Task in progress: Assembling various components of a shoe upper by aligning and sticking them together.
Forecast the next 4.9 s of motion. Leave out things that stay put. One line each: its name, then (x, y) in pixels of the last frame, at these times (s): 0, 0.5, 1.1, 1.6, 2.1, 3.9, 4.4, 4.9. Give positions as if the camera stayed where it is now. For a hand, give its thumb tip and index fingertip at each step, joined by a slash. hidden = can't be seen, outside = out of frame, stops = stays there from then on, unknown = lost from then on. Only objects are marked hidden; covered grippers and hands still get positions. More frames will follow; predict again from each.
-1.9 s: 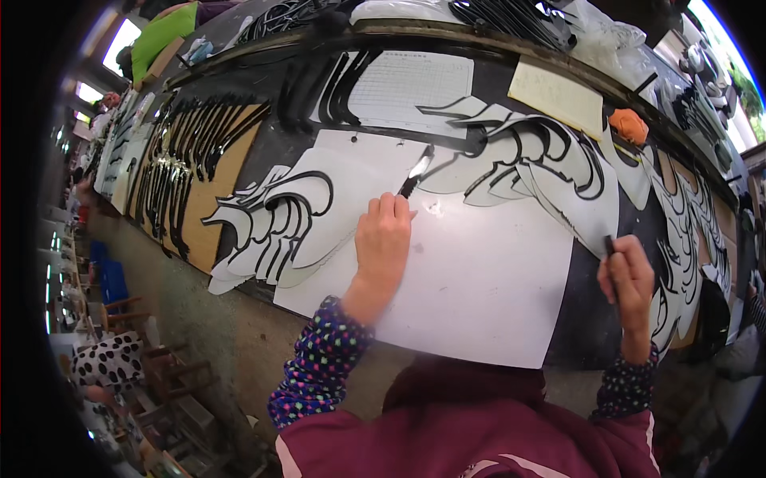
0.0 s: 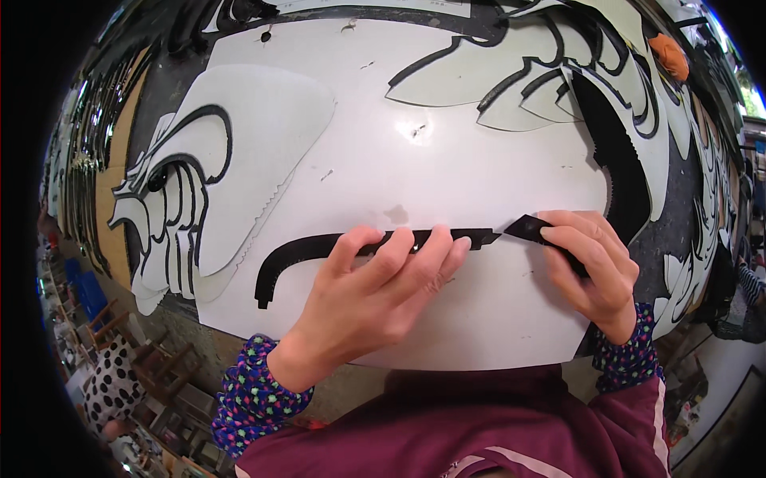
black shoe upper panel with white backing: (622, 173) (611, 168) stops
right hand: (544, 242)/(553, 225) (531, 265)/(529, 245) (531, 268)/(527, 246) (532, 274)/(529, 254) (527, 268)/(524, 248) stops

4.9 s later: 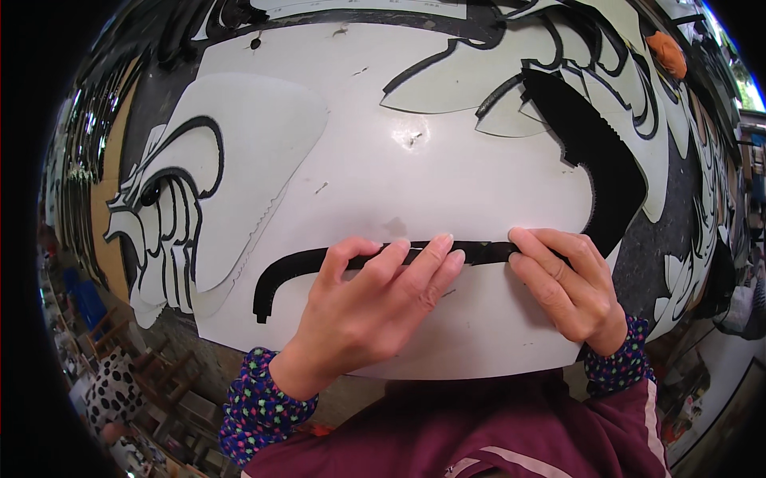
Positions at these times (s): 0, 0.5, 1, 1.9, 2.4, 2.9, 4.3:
curved glossy black strip: (356, 257) (358, 258) (360, 256) (360, 256) (361, 256) (353, 250) (354, 233)
black shoe upper panel with white backing: (612, 171) (612, 171) (611, 168) (607, 162) (610, 164) (615, 172) (623, 189)
right hand: (528, 276)/(524, 254) (527, 276)/(518, 250) (530, 273)/(519, 247) (534, 260)/(516, 234) (524, 262)/(501, 244) (521, 263)/(508, 231) (517, 173)/(501, 146)

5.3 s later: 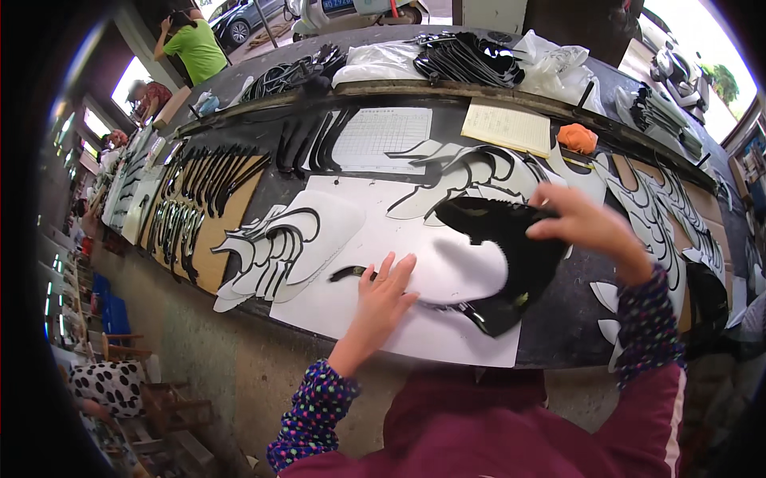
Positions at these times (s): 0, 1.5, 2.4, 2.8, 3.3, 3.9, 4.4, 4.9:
black shoe upper panel with white backing: hidden (534, 215) (631, 152) (556, 279) (548, 279) (543, 274) (508, 271) (496, 269)
curved glossy black strip: hidden hidden hidden hidden (315, 144) (352, 297) (364, 301) (367, 308)
curved glossy black strip: hidden hidden hidden hidden (317, 147) (355, 291) stops
curved strip with white backing and black edges: hidden hidden hidden hidden (330, 123) (364, 214) stops
left hand: (414, 295)/(410, 257) (389, 308)/(397, 295) (397, 243)/(399, 231) (338, 152)/(331, 141) (317, 129)/(314, 135) (345, 308)/(346, 290) (403, 315)/(407, 299) (403, 327)/(414, 313)
right hand: (532, 225)/(539, 205) (537, 243)/(541, 215) (667, 139)/(664, 121) (576, 273)/(571, 261) (484, 326)/(485, 299) (492, 315)/(495, 296) (464, 308)/(465, 304) (451, 333)/(451, 311)

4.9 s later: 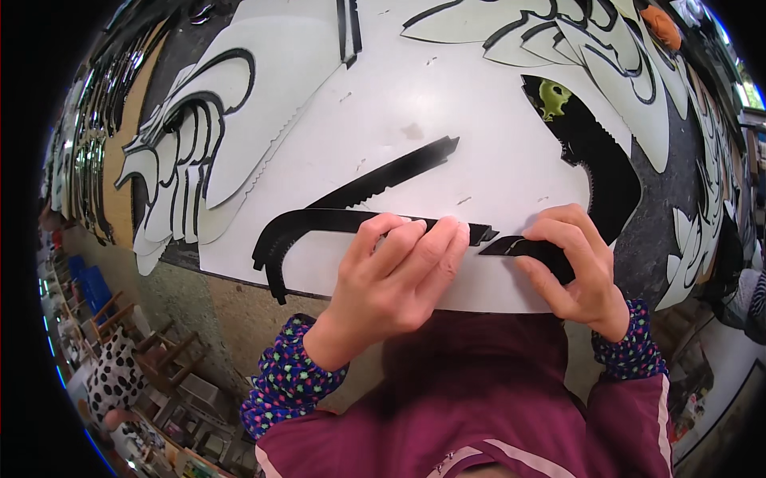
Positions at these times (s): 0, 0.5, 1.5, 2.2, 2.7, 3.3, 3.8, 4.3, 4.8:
black shoe upper panel with white backing: (609, 170) (604, 169) (606, 166) (600, 159) (600, 155) (601, 158) (600, 157) (600, 159) (605, 161)
left hand: (432, 250)/(457, 228) (423, 258)/(456, 226) (423, 259)/(456, 227) (424, 264)/(458, 229) (423, 265)/(460, 229) (425, 265)/(459, 229) (426, 264)/(457, 228) (424, 262)/(459, 228) (431, 264)/(469, 230)
right hand: (516, 261)/(527, 229) (515, 257)/(525, 229) (518, 253)/(523, 227) (519, 249)/(520, 222) (521, 247)/(518, 222) (521, 246)/(513, 221) stops

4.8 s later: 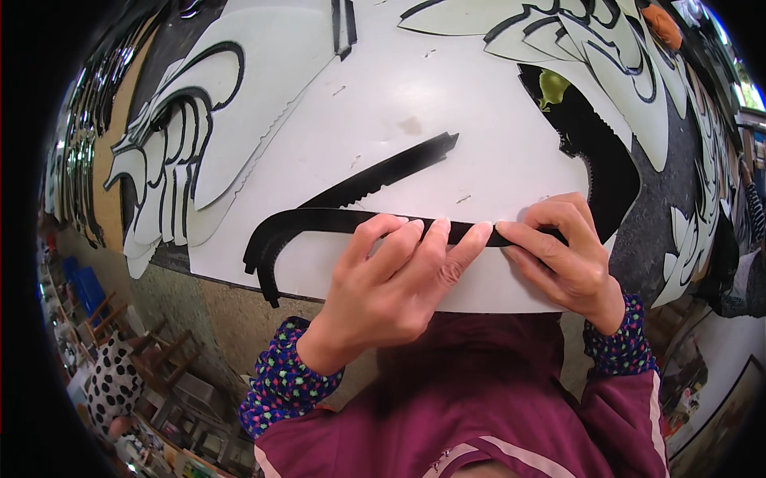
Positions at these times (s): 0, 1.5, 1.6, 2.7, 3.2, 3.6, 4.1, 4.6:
black shoe upper panel with white backing: (608, 161) (603, 157) (604, 158) (611, 180) hidden hidden hidden hidden
curved glossy black strip: (357, 222) (358, 224) (358, 225) (366, 204) hidden hidden hidden hidden
curved glossy black strip: (341, 194) (341, 194) (341, 194) (341, 194) (362, 192) (386, 205) (404, 230) (363, 233)
black shoe upper panel with white backing: (638, 110) (638, 110) (638, 110) (638, 110) (638, 110) (638, 110) (636, 121) (678, 134)
left hand: (428, 264)/(468, 229) (450, 287)/(449, 242) (451, 287)/(449, 242) (383, 188)/(365, 164) (377, 226)/(365, 201) (381, 240)/(394, 211) (412, 253)/(430, 228) (412, 243)/(434, 213)
right hand: (515, 244)/(507, 222) (531, 246)/(524, 211) (538, 239)/(530, 202) (609, 168)/(627, 143) unknown

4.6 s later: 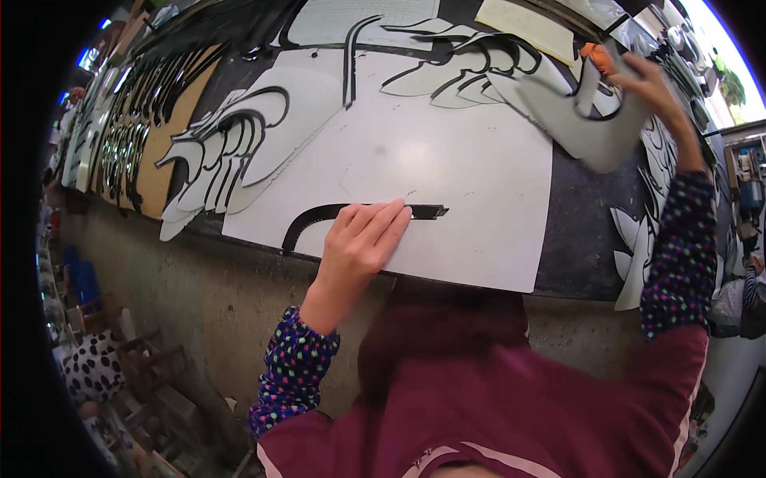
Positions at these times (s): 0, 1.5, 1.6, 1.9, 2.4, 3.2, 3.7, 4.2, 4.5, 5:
curved glossy black strip: (354, 212) (361, 229) stops
black shoe upper panel with white backing: (596, 137) (520, 158) (521, 158) stops
left hand: (388, 231)/(404, 207) (393, 247)/(411, 230) stops
right hand: (612, 77)/(616, 65) (461, 234)/(467, 223) (461, 234)/(467, 223) (462, 235)/(467, 224) (467, 238)/(471, 227) (463, 232)/(468, 222) unknown

